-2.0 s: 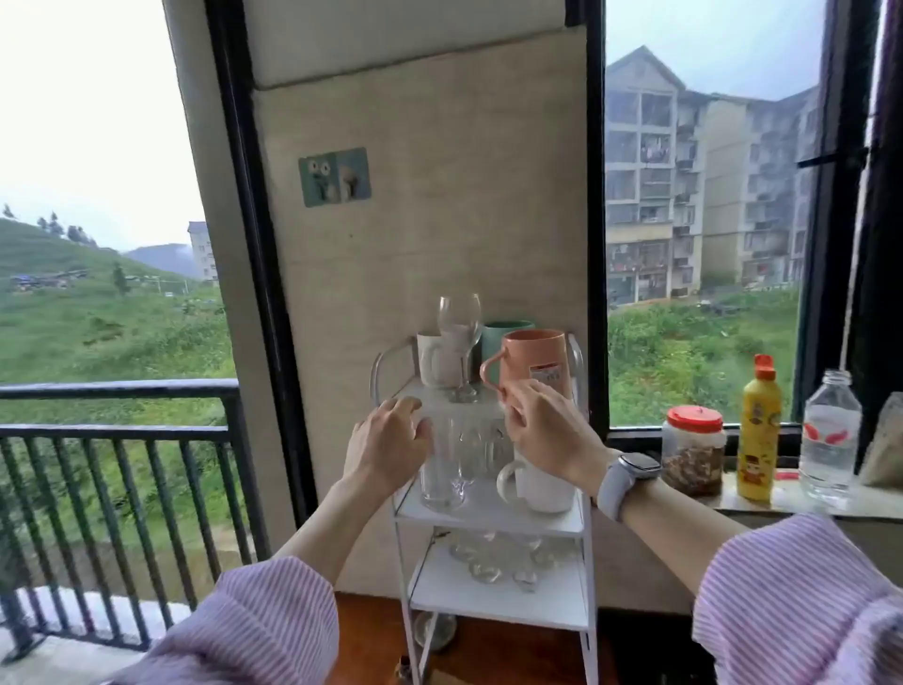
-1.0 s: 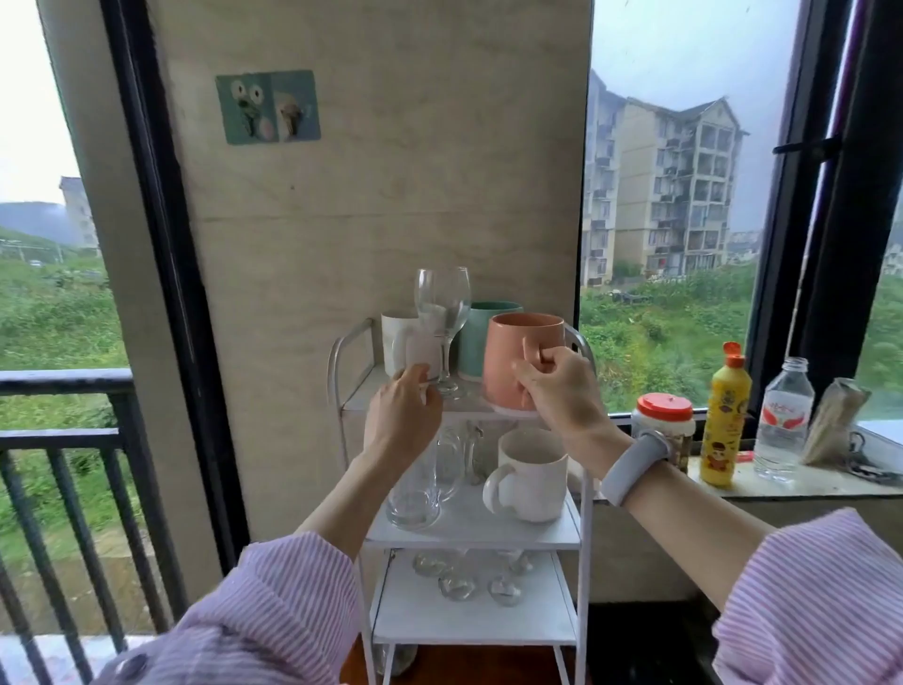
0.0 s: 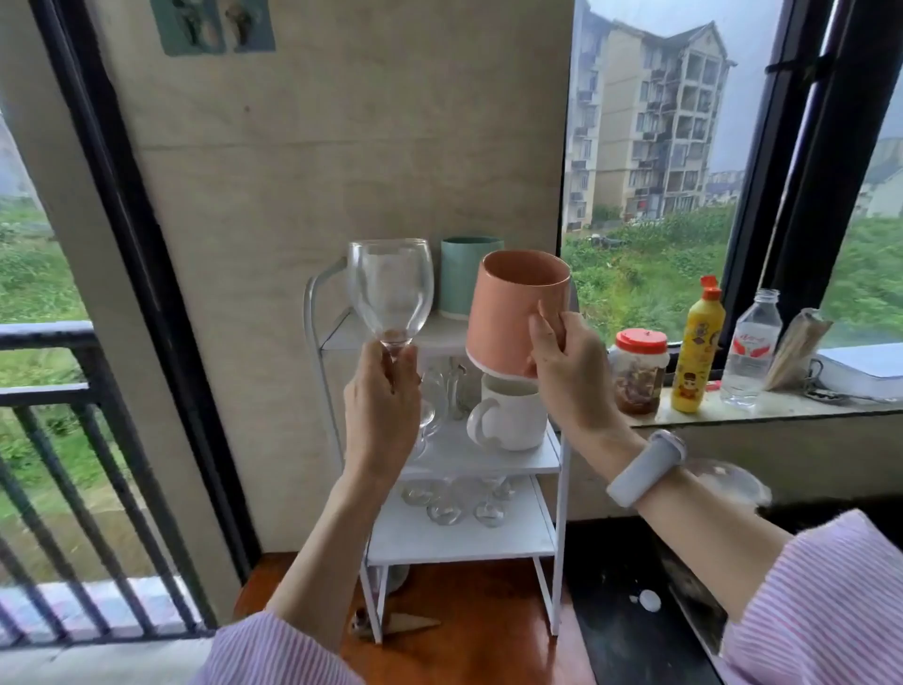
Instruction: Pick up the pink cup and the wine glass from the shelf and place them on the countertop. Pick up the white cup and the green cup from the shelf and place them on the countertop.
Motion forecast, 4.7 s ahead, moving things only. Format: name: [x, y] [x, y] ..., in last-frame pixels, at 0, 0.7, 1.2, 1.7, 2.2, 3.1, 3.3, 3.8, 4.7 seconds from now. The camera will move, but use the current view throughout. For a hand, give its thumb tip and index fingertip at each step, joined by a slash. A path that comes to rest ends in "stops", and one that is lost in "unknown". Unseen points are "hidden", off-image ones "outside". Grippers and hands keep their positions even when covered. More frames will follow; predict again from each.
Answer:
clear wine glass: [391, 314] outside hidden hidden hidden hidden hidden hidden hidden
pink mug: [516, 314] outside hidden hidden hidden hidden hidden hidden hidden
left hand: [406, 342]/[411, 350] outside unknown
right hand: [533, 307]/[529, 327] outside unknown

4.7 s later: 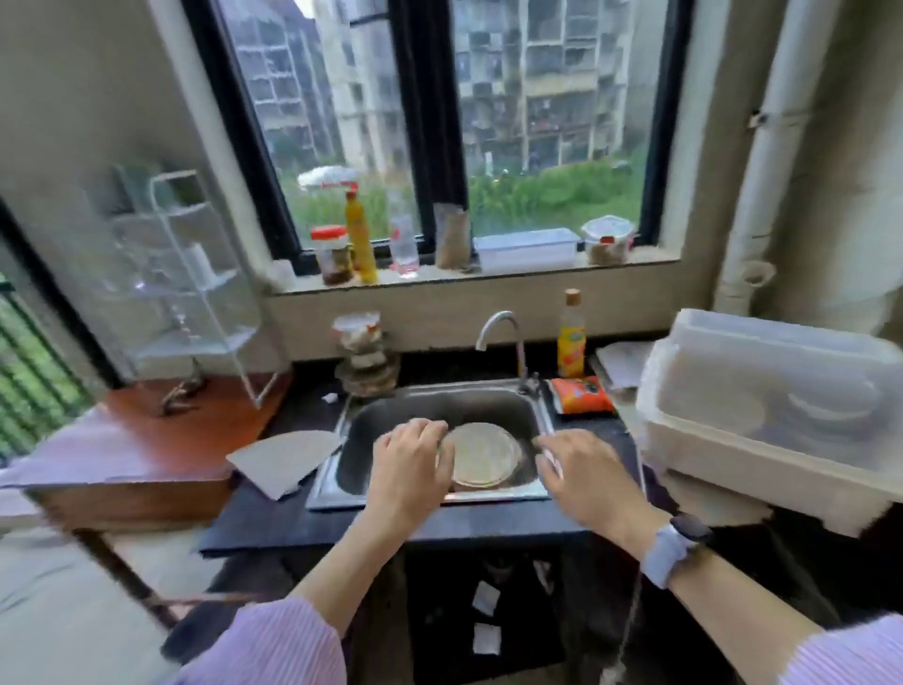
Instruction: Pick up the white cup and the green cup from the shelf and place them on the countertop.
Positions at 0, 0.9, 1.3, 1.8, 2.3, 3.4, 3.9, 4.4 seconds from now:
white mug: hidden [96, 188] [96, 188] [85, 186] [76, 186] [41, 196] [268, 337] outside
green mug: hidden [145, 183] [145, 183] [147, 187] [123, 186] [95, 208] [287, 380] outside
left hand: [457, 444]/[453, 424] outside/[2, 260] [30, 199]/[32, 196] [94, 192]/[96, 201] [94, 184]/[97, 197] [75, 219]/[79, 229] [279, 361]/[287, 374] outside
right hand: [545, 452]/[539, 436] [92, 248]/[97, 254] [93, 196]/[99, 184] [155, 181]/[173, 177] [132, 183]/[128, 189] [117, 227]/[126, 242] [293, 424]/[294, 444] outside

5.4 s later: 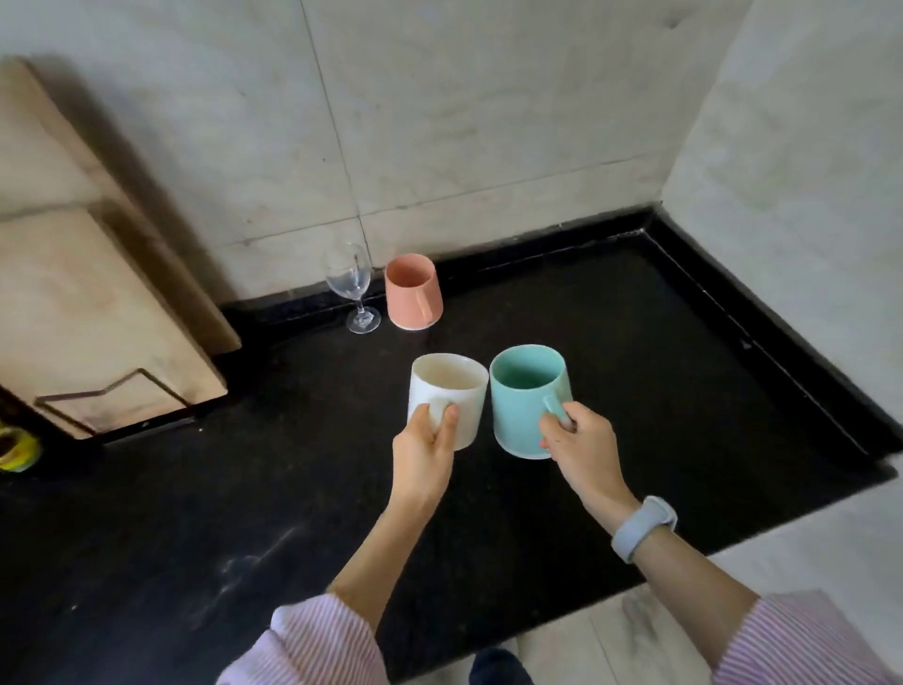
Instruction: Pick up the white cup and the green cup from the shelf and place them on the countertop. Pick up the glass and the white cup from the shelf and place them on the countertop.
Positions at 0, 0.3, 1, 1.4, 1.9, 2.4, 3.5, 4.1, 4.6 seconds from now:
white mug: [447, 398] [471, 330] [468, 279] stops
green mug: [531, 400] [535, 332] [523, 287] [521, 272] [518, 263] stops
left hand: [451, 401]/[448, 425] [474, 337]/[466, 363] [477, 300]/[475, 312] [484, 298]/[477, 309] [477, 297]/[468, 305] [387, 361]/[375, 343] unknown
right hand: [546, 414]/[554, 436] [547, 348]/[552, 362] [531, 298]/[526, 315] [530, 284]/[525, 299] [521, 274]/[526, 290] [446, 329]/[437, 317] unknown

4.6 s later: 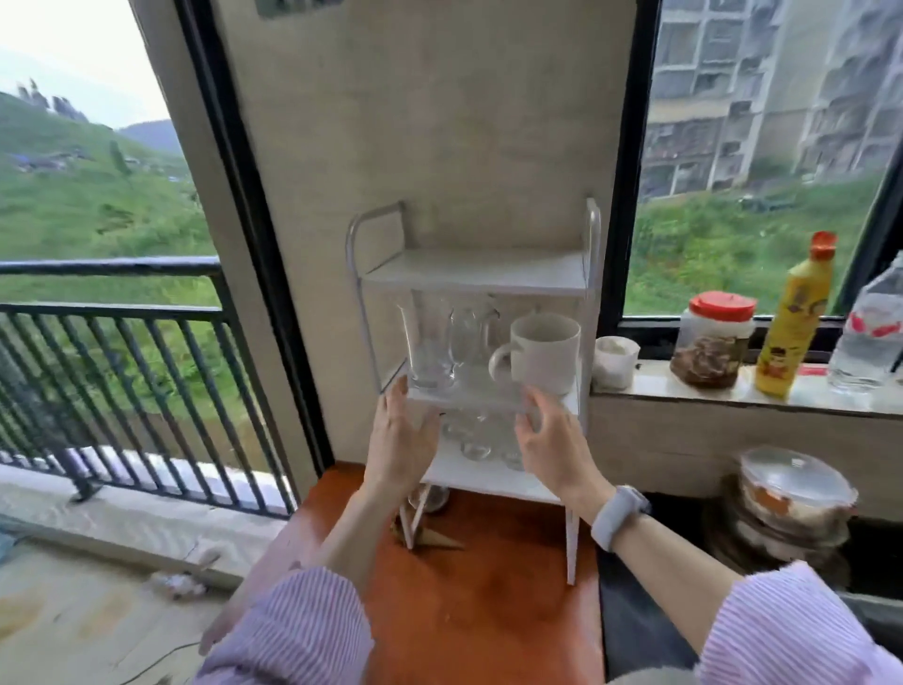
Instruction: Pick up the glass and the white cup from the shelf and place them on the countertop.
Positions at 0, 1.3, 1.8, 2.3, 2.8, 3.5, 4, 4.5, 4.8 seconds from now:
clear footed glass mug: [429, 347] [439, 455] outside hidden hidden hidden hidden hidden hidden
wide white mug with print: [543, 354] [551, 430] outside hidden hidden hidden hidden hidden hidden
left hand: [435, 405]/[403, 373] [481, 464]/[438, 435] outside unknown
right hand: [519, 413]/[521, 386] [559, 451]/[565, 499] outside unknown

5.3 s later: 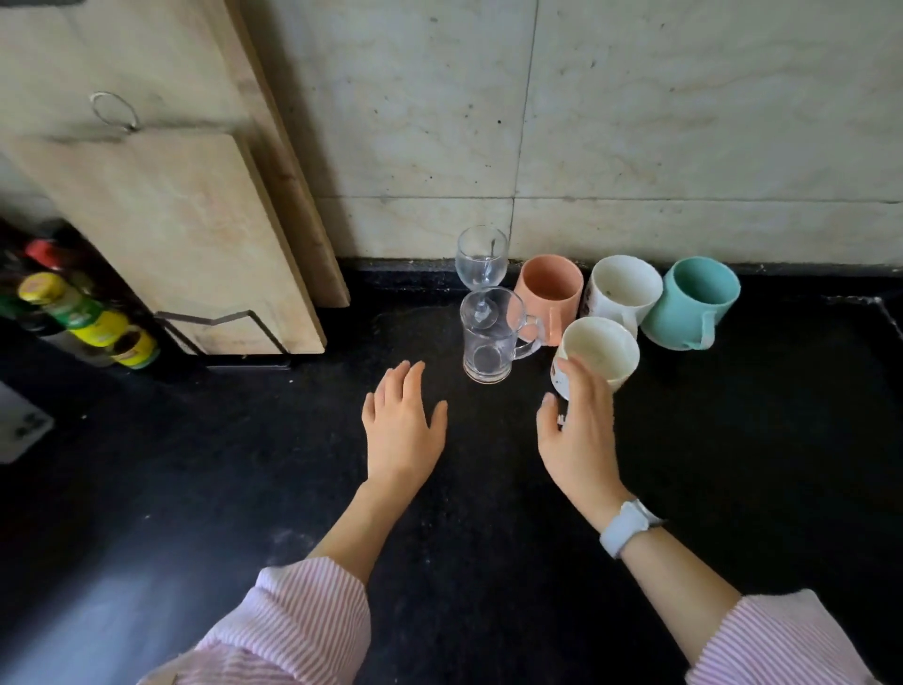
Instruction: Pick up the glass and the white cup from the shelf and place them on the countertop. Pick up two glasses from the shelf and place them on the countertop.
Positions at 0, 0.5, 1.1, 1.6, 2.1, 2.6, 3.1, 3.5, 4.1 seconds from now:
left hand: [441, 399]/[418, 360] outside unknown
right hand: [545, 398]/[556, 359] outside unknown

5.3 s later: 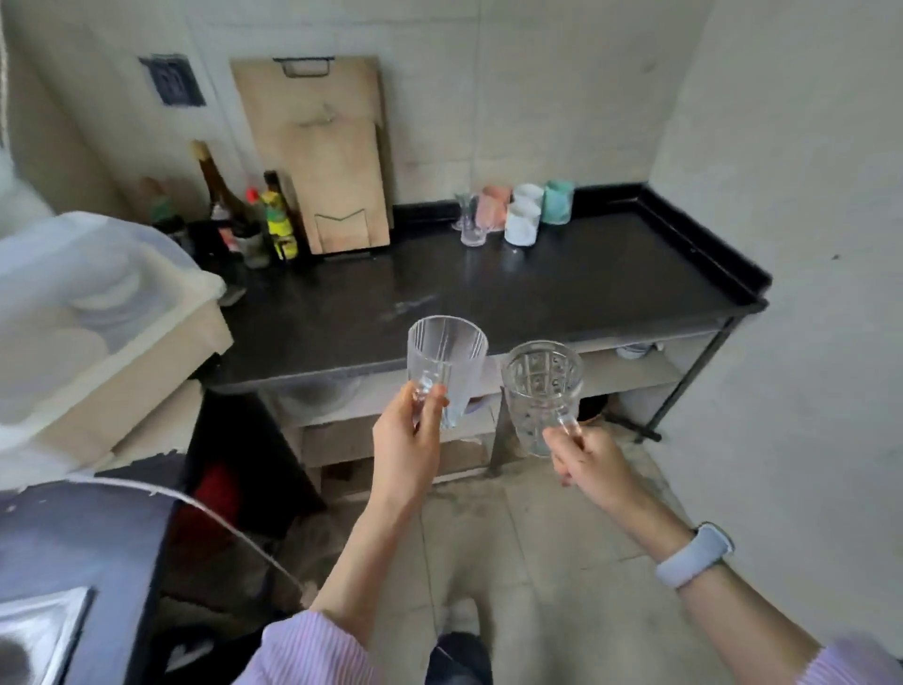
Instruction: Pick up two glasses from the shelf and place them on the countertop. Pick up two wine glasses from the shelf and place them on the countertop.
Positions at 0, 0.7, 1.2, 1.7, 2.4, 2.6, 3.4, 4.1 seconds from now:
ribbed glass mug: [444, 369] [518, 233] [566, 201] [562, 206] [557, 210] [559, 205] hidden hidden
grid-patterned glass mug: [542, 395] [575, 250] [602, 215] [592, 209] [589, 214] [591, 209] hidden hidden
left hand: [436, 381]/[443, 400] [516, 235]/[516, 254] [567, 212]/[571, 218] [567, 217]/[569, 224] [564, 225]/[559, 229] [565, 224]/[553, 219] [286, 429]/[242, 428] unknown
right hand: [543, 427]/[575, 466] [579, 272]/[588, 277] [599, 236]/[606, 233] [588, 229]/[596, 226] [592, 229]/[593, 229] [593, 226]/[602, 217] [344, 341]/[313, 339] unknown

